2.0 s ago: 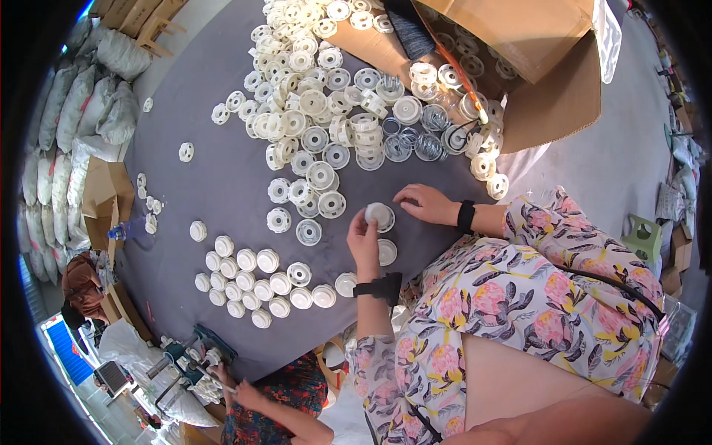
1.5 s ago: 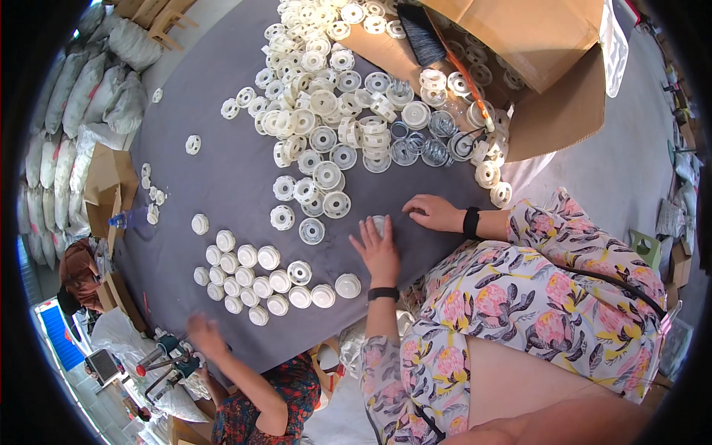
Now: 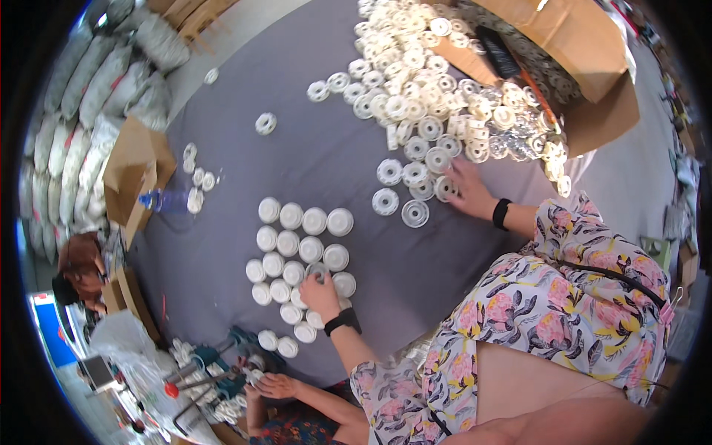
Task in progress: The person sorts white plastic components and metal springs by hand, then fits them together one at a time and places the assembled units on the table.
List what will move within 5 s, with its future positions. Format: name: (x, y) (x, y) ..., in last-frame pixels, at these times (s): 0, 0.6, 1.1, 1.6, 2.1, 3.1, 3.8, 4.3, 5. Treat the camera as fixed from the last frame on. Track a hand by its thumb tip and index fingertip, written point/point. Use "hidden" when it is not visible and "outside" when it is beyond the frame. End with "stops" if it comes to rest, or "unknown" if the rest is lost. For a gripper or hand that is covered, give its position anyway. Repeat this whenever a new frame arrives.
white plastic wheel base: (317, 274) (412, 191) hidden hidden hidden hidden hidden hidden hidden
white plastic wheel base: (266, 123) (266, 123) (266, 123) (266, 123) (308, 98) hidden hidden hidden hidden
left hand: (326, 275)/(319, 275) (394, 205)/(388, 195) (423, 125)/(409, 103) (355, 123)/(332, 102) (325, 107)/(297, 97) (461, 218)/(445, 191) (475, 226)/(455, 211) (455, 248)/(436, 236) (465, 286)/(445, 295)
right hand: (447, 200)/(441, 173) (464, 160)/(462, 138) (438, 125)/(432, 104) (430, 57)/(429, 46) (399, 49)/(398, 31) (484, 199)/(472, 168) (514, 215)/(500, 197) (546, 211)/(533, 196) (516, 244)/(499, 238)

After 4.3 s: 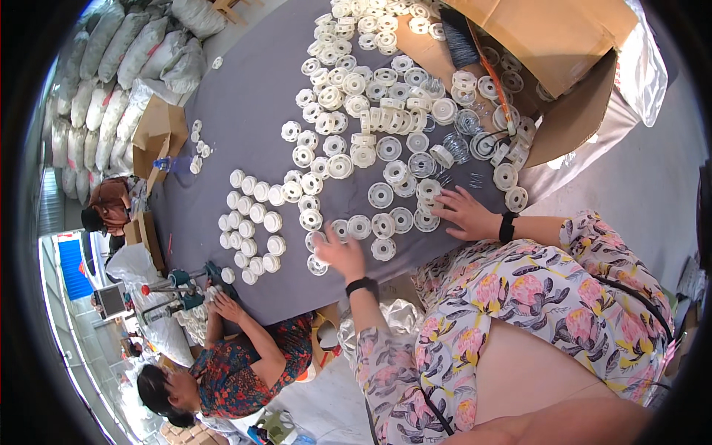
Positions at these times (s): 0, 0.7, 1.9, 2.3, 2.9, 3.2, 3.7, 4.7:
handful of white plastic caps: hidden hidden hidden (396, 338) (390, 331) (390, 339) (378, 353) (388, 116)
left hand: (348, 236)/(330, 223) (355, 269)/(337, 271) (401, 333)/(407, 331) (391, 337)/(396, 335) (383, 341)/(387, 334) (383, 346)/(385, 338) (373, 354)/(375, 352) (381, 117)/(379, 111)
right hand: (451, 230)/(433, 211) (399, 252)/(377, 241) (392, 336)/(393, 327) (384, 336)/(381, 327) (371, 339)/(381, 333) (378, 344)/(382, 341) (386, 348)/(377, 350) (393, 108)/(389, 102)

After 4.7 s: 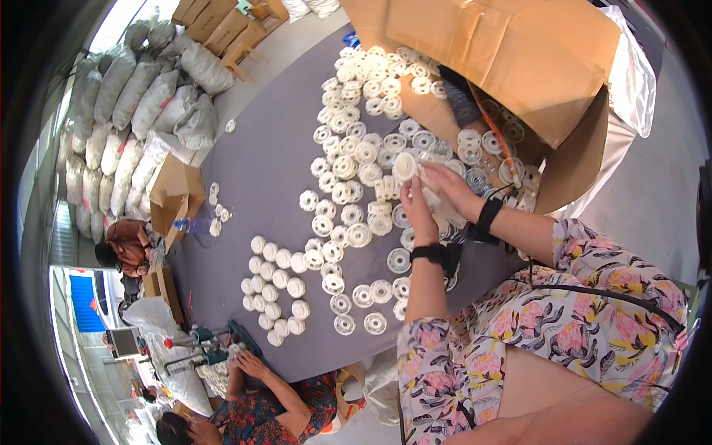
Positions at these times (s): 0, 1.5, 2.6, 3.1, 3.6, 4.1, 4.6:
handful of white plastic caps: hidden (436, 373) (437, 376) (402, 403) (378, 264) hidden hidden
left hand: (415, 182)/(410, 176) (439, 372)/(439, 376) (431, 376)/(431, 375) (326, 418)/(321, 410) (366, 273)/(354, 262) (463, 176)/(454, 160) (457, 215)/(450, 202)
right hand: (428, 173)/(421, 167) (440, 372)/(427, 368) (441, 381)/(434, 372) (409, 406)/(397, 405) (382, 273)/(376, 262) (465, 219)/(463, 209) (460, 207)/(454, 203)

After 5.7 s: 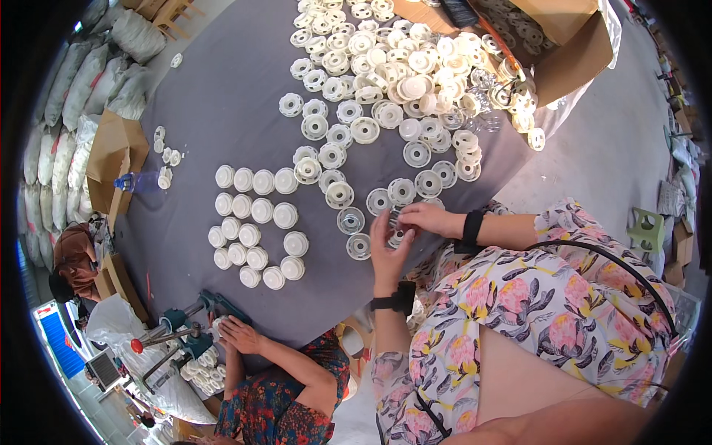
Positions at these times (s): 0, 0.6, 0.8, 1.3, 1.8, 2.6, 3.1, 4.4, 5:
small cluster of metal springs: hidden hidden hidden (453, 108) (446, 119) (436, 211) (423, 217) hidden hidden
left hand: (403, 229)/(386, 213) (387, 205)/(371, 192) (400, 189)/(390, 178) (405, 213)/(386, 196) (372, 208)/(351, 195) (410, 240)/(391, 232) (430, 226)/(414, 211) (423, 201)/(414, 187) (325, 192)/(305, 190)
right hand: (401, 216)/(396, 220) (467, 134)/(463, 132) (476, 128)/(476, 116) (456, 120)/(452, 114) (456, 122)/(452, 109) (431, 204)/(426, 212) (420, 202)/(418, 216) (491, 117)/(488, 117) (465, 162)/(458, 162)

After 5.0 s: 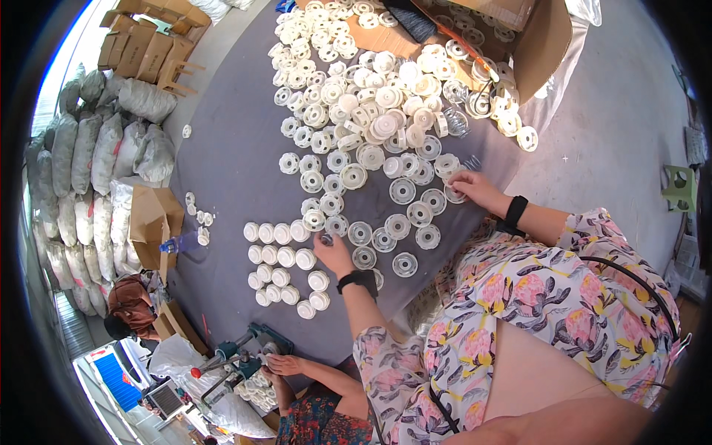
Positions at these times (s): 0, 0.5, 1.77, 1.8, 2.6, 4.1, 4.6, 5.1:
tangled bunch of metal springs: (456, 121) (456, 121) (456, 121) (456, 121) (456, 121) (476, 133) (461, 174) (434, 206)
white plastic wheel base: (397, 226) (397, 226) (397, 226) (397, 226) (397, 226) (389, 236) (374, 210) (382, 214)
left hand: (338, 229)/(321, 229) (333, 237)/(323, 236) (336, 235)/(320, 231) (334, 236)/(320, 233) (453, 213)/(437, 192) (401, 242)/(382, 224) (376, 214)/(362, 211) (435, 233)/(414, 215)
right hand: (454, 184)/(449, 184) (460, 174)/(456, 174) (473, 172)/(471, 172) (473, 172)/(471, 172) (466, 176)/(468, 171) (489, 131)/(478, 134) (471, 162)/(460, 175) (434, 185)/(435, 203)

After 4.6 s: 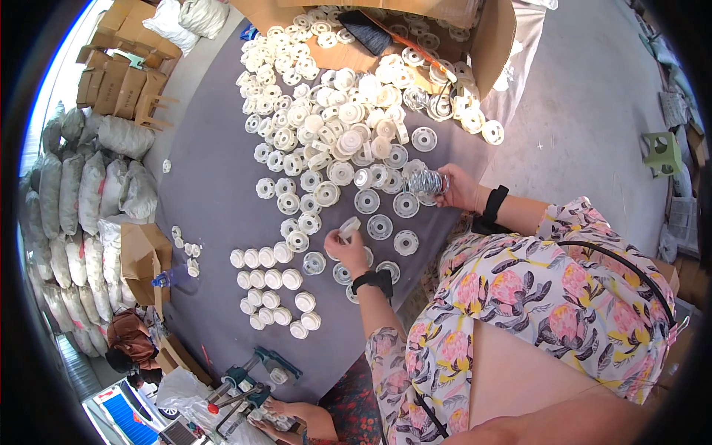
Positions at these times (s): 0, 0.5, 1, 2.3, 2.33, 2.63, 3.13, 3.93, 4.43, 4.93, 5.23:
tangled bunch of metal springs: (428, 182) (405, 218) (405, 234) (413, 228) (414, 224) (431, 214) (428, 196) (429, 185) (423, 218) (412, 244) (417, 256)
left hand: (352, 231)/(338, 230) (410, 244)/(388, 228) (407, 257)/(415, 260) (389, 238)/(402, 239) (389, 236)/(402, 238) (379, 217)/(394, 220) (429, 220)/(413, 200) (369, 214)/(353, 215) (416, 241)/(389, 233) (423, 252)/(404, 241) (405, 259)/(415, 259)
right hand: (438, 168)/(428, 183) (404, 197)/(408, 214) (398, 232)/(395, 220) (423, 235)/(412, 218) (424, 233)/(413, 215) (444, 224)/(431, 218) (430, 203)/(426, 197) (431, 197)/(424, 183) (417, 215)/(419, 214) (415, 241)/(411, 235) (425, 260)/(410, 248)

